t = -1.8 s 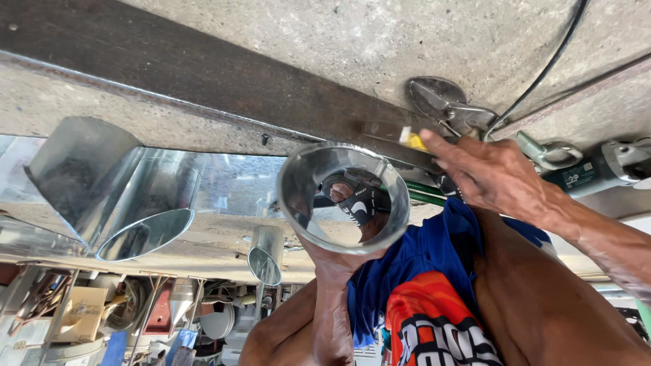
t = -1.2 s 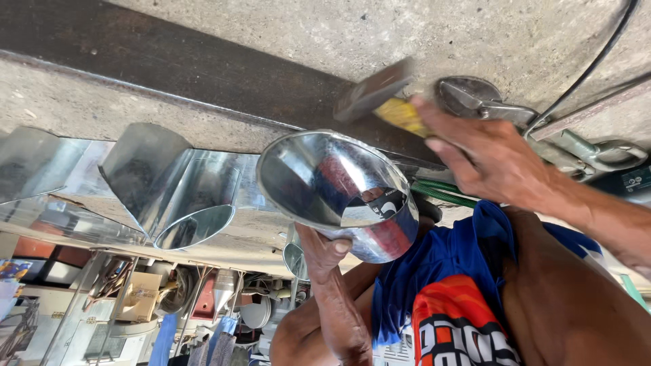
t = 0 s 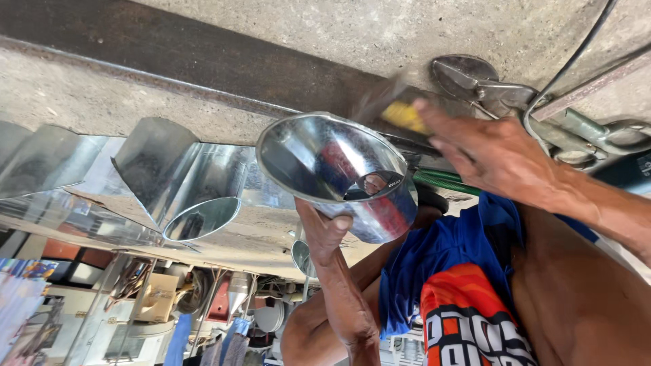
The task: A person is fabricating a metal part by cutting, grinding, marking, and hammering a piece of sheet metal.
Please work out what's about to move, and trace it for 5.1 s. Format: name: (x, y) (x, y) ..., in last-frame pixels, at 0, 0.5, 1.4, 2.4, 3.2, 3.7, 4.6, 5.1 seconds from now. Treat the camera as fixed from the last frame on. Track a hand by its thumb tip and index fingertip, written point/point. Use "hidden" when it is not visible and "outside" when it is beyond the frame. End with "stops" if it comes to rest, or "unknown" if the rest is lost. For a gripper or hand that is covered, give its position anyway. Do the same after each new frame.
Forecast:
slant-cut sheet metal tube: (339, 178) (339, 177) (304, 168) (315, 170) (316, 183) (279, 188) (286, 195) (287, 191)
hammer with yellow handle: (399, 113) (412, 121) (419, 129) (442, 131) (441, 79) (445, 105) (423, 112) (417, 116)
left hand: (349, 228)/(300, 162) (375, 206)/(287, 168) (301, 172)/(244, 186) (338, 195)/(276, 213) (347, 228)/(293, 231) (305, 196)/(290, 212) (335, 187)/(311, 214) (343, 184)/(319, 210)
right hand: (443, 152)/(430, 106) (457, 156)/(442, 120) (452, 159)/(431, 131) (456, 153)/(440, 134) (470, 128)/(461, 86) (473, 146)/(467, 108) (461, 148)/(442, 118) (459, 147)/(435, 124)

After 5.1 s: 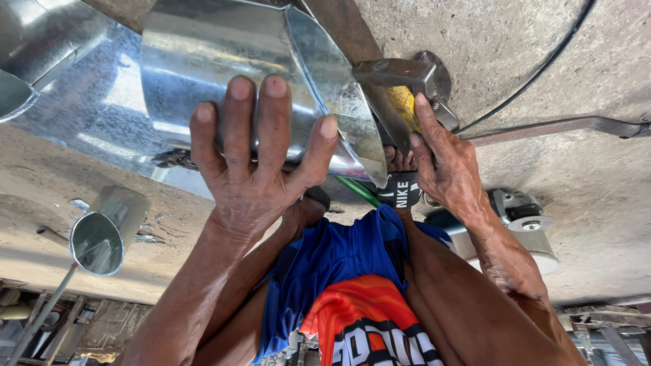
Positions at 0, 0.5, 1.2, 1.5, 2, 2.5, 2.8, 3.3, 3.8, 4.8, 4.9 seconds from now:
slant-cut sheet metal tube: (259, 89) (256, 91) (263, 91) (263, 92) (273, 87) (296, 87) (312, 89) (322, 90) (330, 94) (328, 103) (333, 103)
hammer with yellow handle: (402, 97) (477, 161) (420, 106) (427, 116) (499, 149) (408, 107) (397, 97) (445, 94) (409, 91) (401, 90) (415, 93)
left hand: (330, 122)/(328, 129) (328, 124)/(323, 132) (326, 120)/(329, 130) (317, 120)/(324, 130) (309, 123)/(320, 127) (308, 125)/(323, 123) (309, 132)/(333, 126) (316, 137)/(336, 134) (312, 142)/(340, 137) (313, 148)/(341, 144) (323, 155)/(344, 138)
right hand: (418, 145)/(424, 109) (485, 181)/(479, 183) (432, 149)/(443, 120) (449, 159)/(455, 156) (474, 176)/(511, 161) (434, 148)/(433, 156) (428, 144)/(440, 113) (448, 154)/(472, 121) (426, 153)/(440, 114) (422, 148)/(435, 116) (428, 145)/(450, 116)

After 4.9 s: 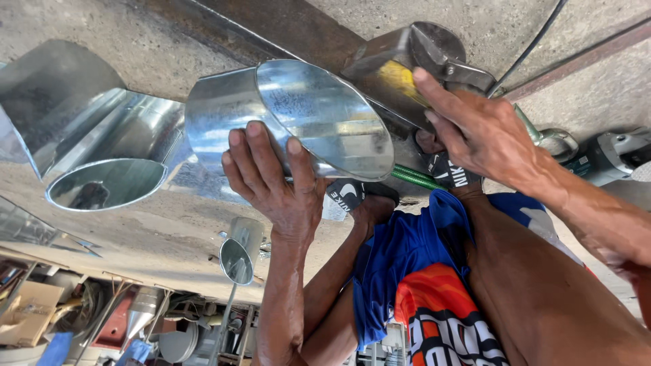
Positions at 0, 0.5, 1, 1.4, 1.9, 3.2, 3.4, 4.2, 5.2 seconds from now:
slant-cut sheet metal tube: (287, 123) (288, 112) (289, 106) (296, 104) (296, 102) (303, 109) (302, 105) (319, 116) (298, 136)
hammer with yellow handle: (397, 75) (424, 88) (405, 110) (377, 50) (425, 85) (441, 87) (377, 42) (390, 73) (415, 84)
left hand: (304, 164)/(294, 149) (295, 139)/(297, 136) (324, 149)/(298, 126) (353, 178)/(297, 116) (352, 176)/(296, 111) (354, 168)/(279, 96) (349, 173)/(282, 94) (358, 181)/(309, 132) (301, 175)/(193, 159)
right hand: (439, 117)/(432, 86) (453, 128)/(459, 110) (446, 135)/(447, 128) (436, 100)/(412, 72) (445, 116)/(451, 96) (444, 102)/(452, 80) (433, 89)/(418, 58) (445, 111)/(444, 72) (456, 126)/(441, 96)

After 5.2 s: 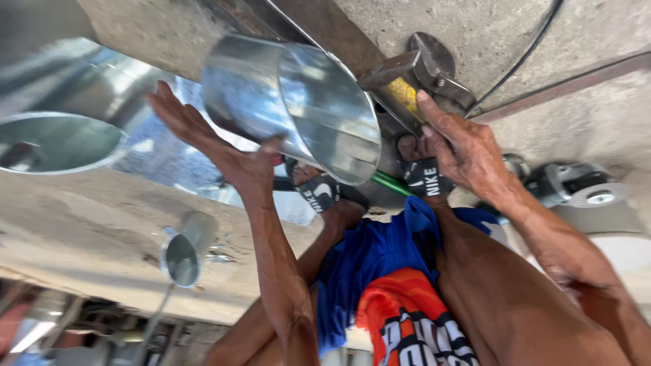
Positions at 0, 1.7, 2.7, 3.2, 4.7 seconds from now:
slant-cut sheet metal tube: (292, 107) (276, 97) (296, 109) (277, 94) (290, 99)
hammer with yellow handle: (403, 89) (397, 45) (428, 61) (410, 73) (384, 56)
left hand: (287, 149)/(166, 106) (223, 108)/(229, 106) (243, 126)/(230, 109) (225, 116)/(214, 86) (230, 122)/(192, 99)
right hand: (432, 136)/(426, 103) (434, 101)/(428, 75) (444, 118)/(452, 79) (439, 119)/(437, 86) (435, 103)/(421, 85)

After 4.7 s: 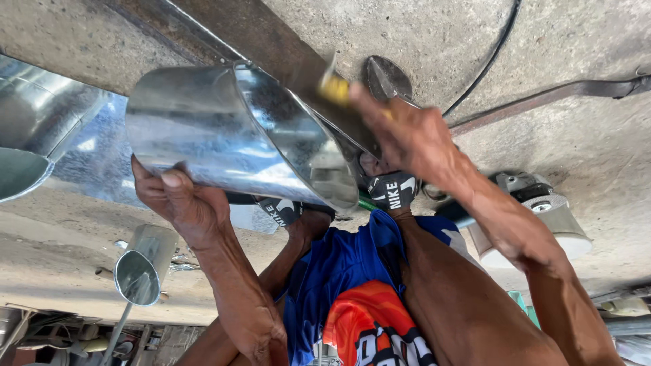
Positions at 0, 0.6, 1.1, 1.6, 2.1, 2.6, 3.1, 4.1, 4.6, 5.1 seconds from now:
slant-cut sheet metal tube: (240, 137) (241, 131) (242, 129) (245, 129) (247, 128) (255, 126) (255, 137) (259, 141) stops
hammer with yellow handle: (334, 87) (362, 121) (344, 73) (362, 113) (352, 75) (326, 69) (381, 68) (365, 101) (391, 73) (337, 68)
left hand: (175, 173)/(132, 146) (164, 174)/(135, 141) (159, 166)/(131, 131) (149, 161)/(131, 122) (152, 159)/(139, 120) (160, 159)/(151, 114) (179, 178)/(154, 134) (193, 188)/(153, 151) (199, 188)/(166, 141) (186, 174)/(167, 132)
right hand: (388, 131)/(372, 118) (386, 127)/(365, 101) (391, 128)/(371, 102) (391, 148)/(378, 141) (392, 129)/(378, 104) (373, 117)/(370, 91) (403, 125)/(406, 91) (411, 154)/(402, 124) (407, 134)/(412, 99) (377, 125)/(378, 84)

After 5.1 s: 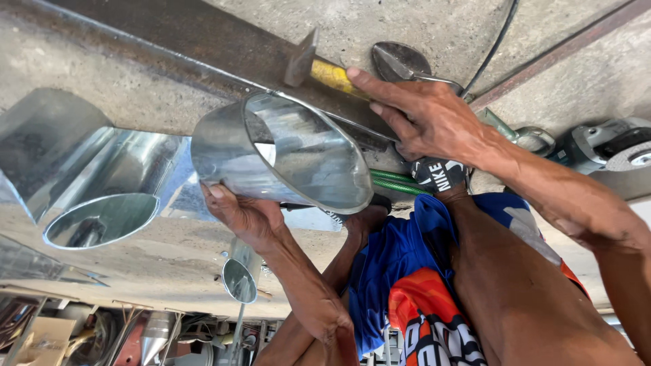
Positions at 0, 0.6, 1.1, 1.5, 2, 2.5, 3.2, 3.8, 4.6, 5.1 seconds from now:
slant-cut sheet metal tube: (279, 153) (272, 138) (267, 140) (273, 147) (275, 145) (269, 147) (268, 145) (280, 149) (280, 151) (286, 151)
hammer with yellow handle: (325, 72) (329, 87) (348, 107) (414, 125) (323, 71) (392, 12) (343, 50) (379, 32) (404, 10) (332, 76)
left hand: (217, 192)/(203, 160) (218, 199)/(210, 160) (205, 197)/(229, 187) (212, 201)/(232, 187) (216, 201)/(215, 167) (213, 198)/(218, 174) (210, 191)/(235, 194) (225, 194)/(242, 163) (224, 192)/(249, 183) (230, 194)/(273, 196)
right hand: (381, 115)/(366, 77) (383, 126)/(361, 93) (390, 126)/(360, 109) (419, 141)/(414, 133) (364, 106)/(391, 110) (421, 93)/(421, 49) (389, 101)/(384, 51) (402, 106)/(400, 62) (434, 93)/(442, 44) (388, 111)/(375, 70)

